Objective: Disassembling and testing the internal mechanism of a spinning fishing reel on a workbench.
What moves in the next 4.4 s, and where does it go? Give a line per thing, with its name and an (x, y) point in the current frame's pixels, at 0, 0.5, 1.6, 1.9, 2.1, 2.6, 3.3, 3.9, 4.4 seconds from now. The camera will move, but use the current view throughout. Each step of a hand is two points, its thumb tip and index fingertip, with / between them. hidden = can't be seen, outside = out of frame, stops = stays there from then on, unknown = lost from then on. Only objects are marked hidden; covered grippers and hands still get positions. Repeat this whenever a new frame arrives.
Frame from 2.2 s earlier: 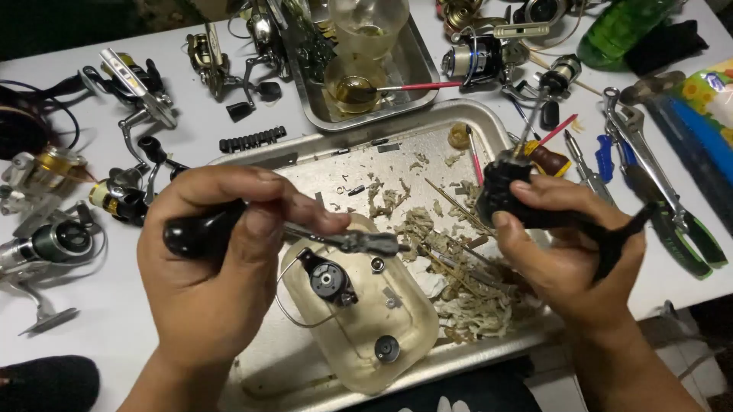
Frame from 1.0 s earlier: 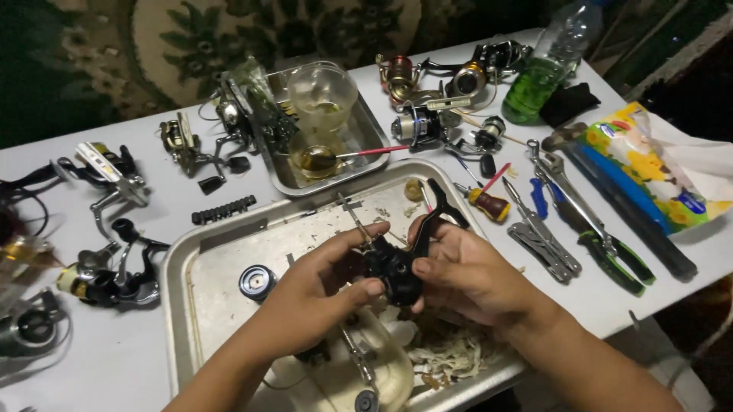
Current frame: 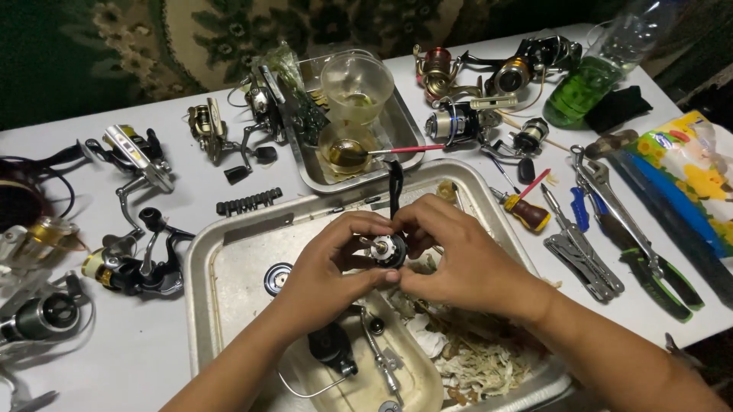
black reel body with shaft: (389, 246) (384, 254) (373, 259) (342, 227) (344, 226) (347, 225) (343, 224) (350, 231) (345, 236)
long screwdriver with dark red handle: (479, 332) (479, 332) (479, 332) (479, 332) (479, 332) (472, 328) (443, 272) (388, 266) (380, 263)
left hand: (397, 275)/(392, 235) (391, 283)/(384, 245) (377, 295)/(371, 248) (328, 243)/(327, 208) (332, 238)/(327, 207) (349, 241)/(347, 194) (360, 248)/(349, 202) (370, 255)/(359, 209) (357, 260)/(353, 217)
right hand: (394, 275)/(392, 232) (396, 280)/(401, 249) (391, 277)/(405, 263) (469, 240)/(457, 222) (472, 295)/(463, 279) (479, 314)/(472, 301) (469, 286)/(441, 249) (418, 278)/(387, 245) (423, 283)/(385, 243)

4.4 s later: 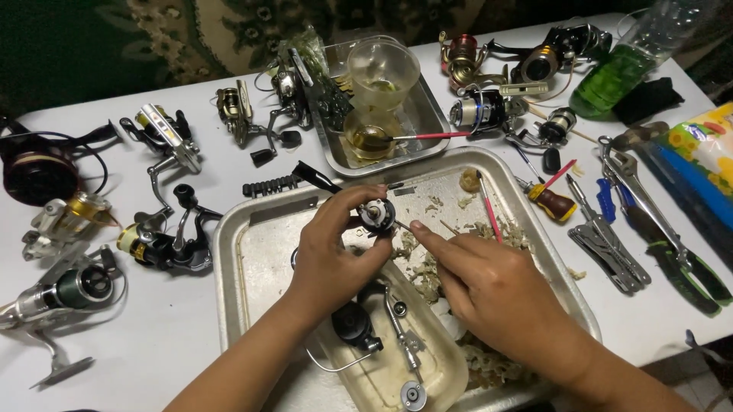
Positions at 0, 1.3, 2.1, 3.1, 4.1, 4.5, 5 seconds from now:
black reel body with shaft: (373, 215) (366, 217) (365, 208) (367, 221) (344, 206) (349, 207) (357, 210)
long screwdriver with dark red handle: (419, 235) (419, 235) (426, 234) (423, 234) (423, 223) stops
left hand: (385, 239)/(383, 197) (395, 234)/(383, 201) (370, 221)/(359, 194) (366, 243)/(359, 205) (344, 227)/(327, 184) (351, 231)/(338, 158) (354, 234)/(329, 152)
right hand: (450, 264)/(414, 223) (445, 267)/(408, 225) (453, 266)/(423, 230) (454, 268)/(418, 229) (456, 249)/(418, 225) (448, 254)/(414, 227) (443, 255)/(413, 224)

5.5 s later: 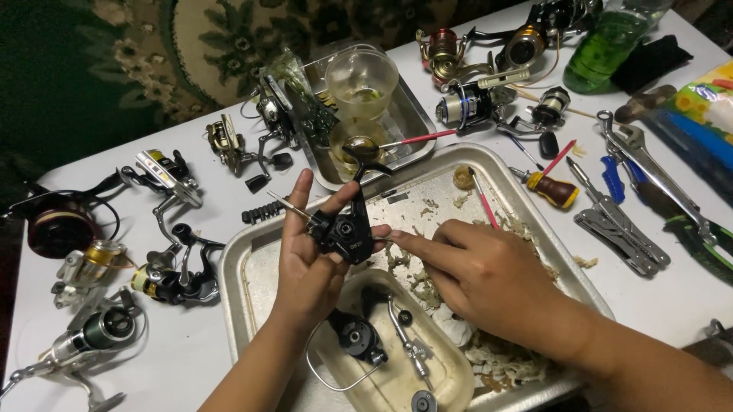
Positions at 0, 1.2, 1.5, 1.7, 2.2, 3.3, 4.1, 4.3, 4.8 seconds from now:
black reel body with shaft: (346, 232) (342, 229) (343, 224) (348, 227) (369, 240) (303, 216) (260, 261) (264, 261) (278, 267)
black reel side cover with drive gear: hidden hidden hidden hidden hidden (429, 192) (427, 203) (426, 208) (423, 213)
long screwdriver with dark red handle: (392, 239) (420, 229) (527, 316) stops
left hand: (345, 253)/(308, 175) (337, 256)/(315, 177) (338, 251)/(313, 177) (347, 260)/(317, 179) (369, 269)/(342, 181) (314, 224)/(288, 163) (249, 285)/(221, 228) (252, 284)/(226, 231) (254, 277)/(221, 229)
right hand: (433, 265)/(396, 235) (439, 242)/(419, 227) (501, 274)/(479, 258) (472, 260)/(461, 232) (382, 269)/(368, 227) (439, 211)/(419, 168) (447, 212)/(418, 181) (444, 217)/(415, 184) (442, 220)/(411, 190)

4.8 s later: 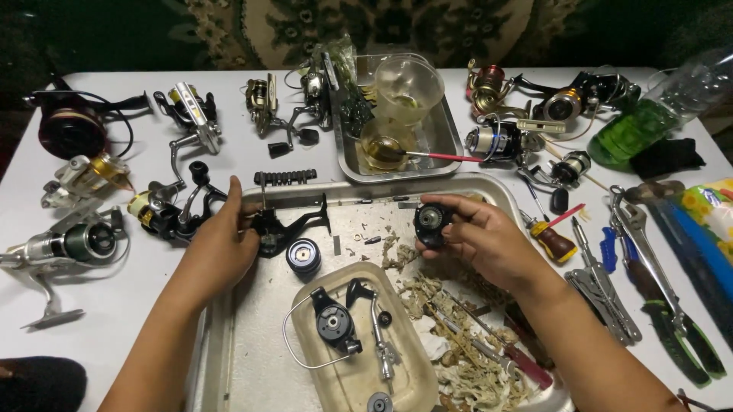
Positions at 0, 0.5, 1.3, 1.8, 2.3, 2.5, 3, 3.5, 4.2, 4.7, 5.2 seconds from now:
black reel side cover with drive gear: (431, 223) (429, 233) (426, 231) (426, 232) (424, 233) (423, 233) (419, 238) (415, 241) (415, 238) (417, 241) (418, 244)
left hand: (251, 234)/(233, 179) (396, 251)/(411, 221) (406, 229)/(421, 203) (404, 229)/(421, 198) (403, 232)/(410, 208) (400, 234)/(406, 220) (398, 237)/(400, 229) (400, 242)/(405, 229) (399, 238)/(400, 233) (401, 241)/(408, 228) (405, 240)/(403, 235)
right hand: (447, 234)/(425, 198) (445, 255)/(439, 215) (425, 257)/(432, 209) (421, 260)/(428, 214) (421, 258)/(426, 214) (418, 258)/(423, 213) (414, 263)/(419, 220) (414, 265)/(418, 224) (408, 261)/(417, 215) (407, 261)/(417, 223) (406, 261)/(416, 225)

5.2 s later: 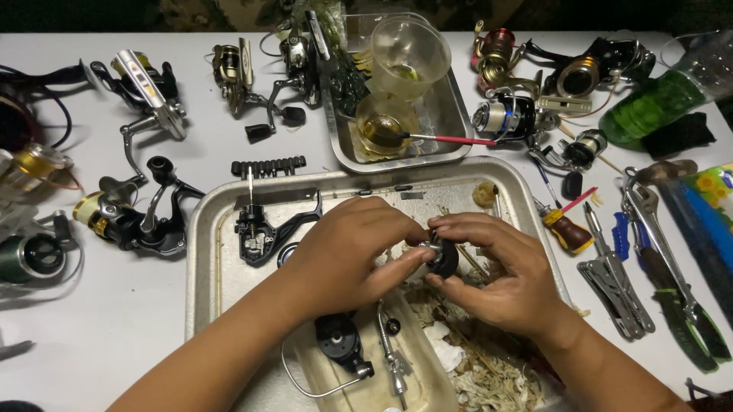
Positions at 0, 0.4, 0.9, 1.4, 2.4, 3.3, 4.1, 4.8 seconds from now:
left hand: (427, 253)/(422, 244) (427, 254)/(432, 240) (419, 262)/(431, 234) (421, 262)/(427, 241) (421, 263)/(424, 243) (416, 263)/(425, 243) (422, 263)/(423, 243) (425, 263)/(431, 245)
right hand: (428, 276)/(439, 233) (429, 276)/(441, 233) (444, 275)/(454, 232) (449, 275)/(456, 231) (442, 277)/(451, 236) (429, 284)/(440, 239) (433, 285)/(442, 239) (442, 278)/(452, 230)

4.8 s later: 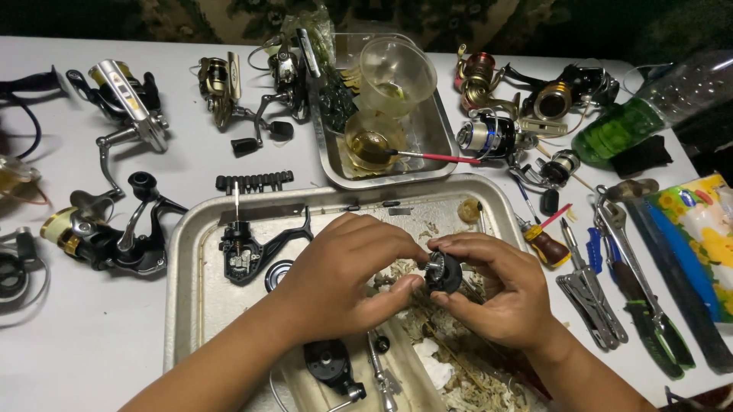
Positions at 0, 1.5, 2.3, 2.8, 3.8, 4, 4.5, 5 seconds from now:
black reel side cover with drive gear: (442, 271) (436, 272) (436, 274) (425, 252) (396, 241) (394, 245) (398, 248) (401, 247)
left hand: (419, 283)/(424, 265) (420, 280)/(421, 261) (420, 277)/(421, 259) (400, 237)/(426, 223) (399, 246)/(407, 216) (396, 250)/(406, 216) (401, 254)/(408, 218) (402, 256)/(408, 219)
right hand: (434, 296)/(444, 249) (429, 301)/(437, 252) (432, 300)/(438, 253) (434, 281)/(444, 238) (414, 255)/(420, 251) (411, 252)/(417, 247) (409, 255)/(420, 255) (411, 256)/(422, 255)

